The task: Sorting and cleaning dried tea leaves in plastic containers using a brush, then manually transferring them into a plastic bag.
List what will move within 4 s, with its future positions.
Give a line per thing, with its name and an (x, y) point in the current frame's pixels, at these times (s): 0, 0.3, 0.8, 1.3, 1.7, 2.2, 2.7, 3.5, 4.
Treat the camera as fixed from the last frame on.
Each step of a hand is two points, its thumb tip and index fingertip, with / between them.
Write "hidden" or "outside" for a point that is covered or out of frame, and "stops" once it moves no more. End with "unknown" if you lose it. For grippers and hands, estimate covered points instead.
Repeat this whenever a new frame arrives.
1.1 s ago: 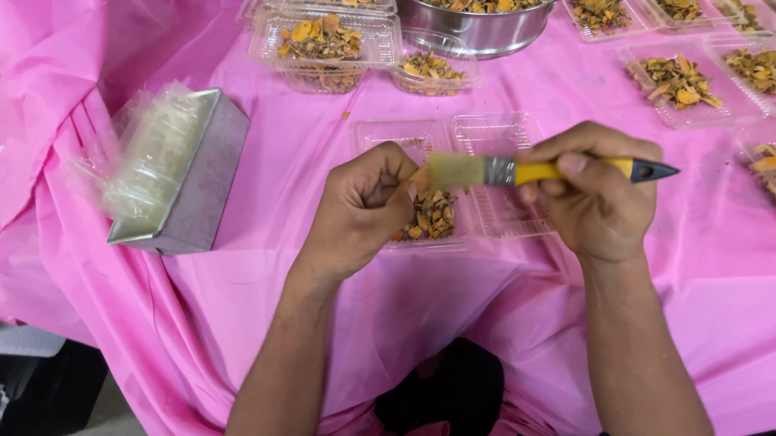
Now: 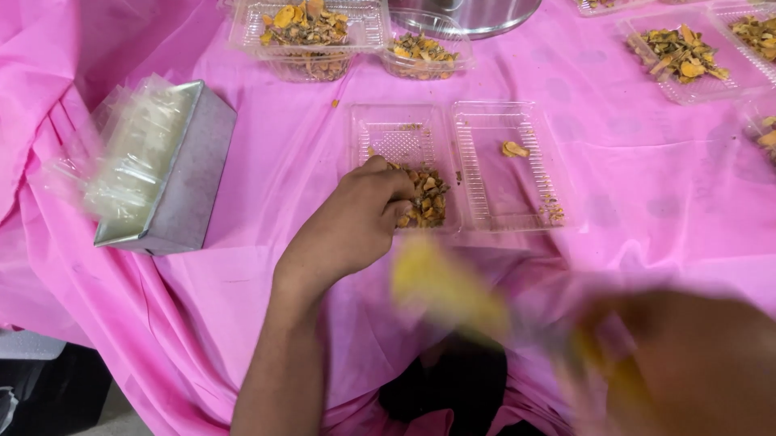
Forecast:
yellow-handled paintbrush: (546, 339) (538, 291) (514, 151) (479, 168) (481, 166) (542, 151) (525, 172) (476, 172) (493, 188)
round dried orange slice: hidden hidden (426, 193) (431, 188) (429, 174) (410, 160) (404, 156) (438, 175) hidden
left hand: (379, 213)/(397, 213) (402, 209)/(421, 205) (377, 212)/(419, 195) (428, 191)/(439, 201) (412, 182)/(406, 199) (391, 185)/(381, 187) (391, 182)/(382, 185) (431, 190)/(436, 200) (390, 174)/(381, 188)
right hand: (601, 257)/(591, 253) (691, 269)/(683, 268) (484, 157)/(469, 158) (441, 178)/(444, 191) (457, 167)/(440, 171) (589, 119)/(533, 143) (580, 126)/(524, 156) (440, 179)/(441, 173) (513, 196)/(489, 172)

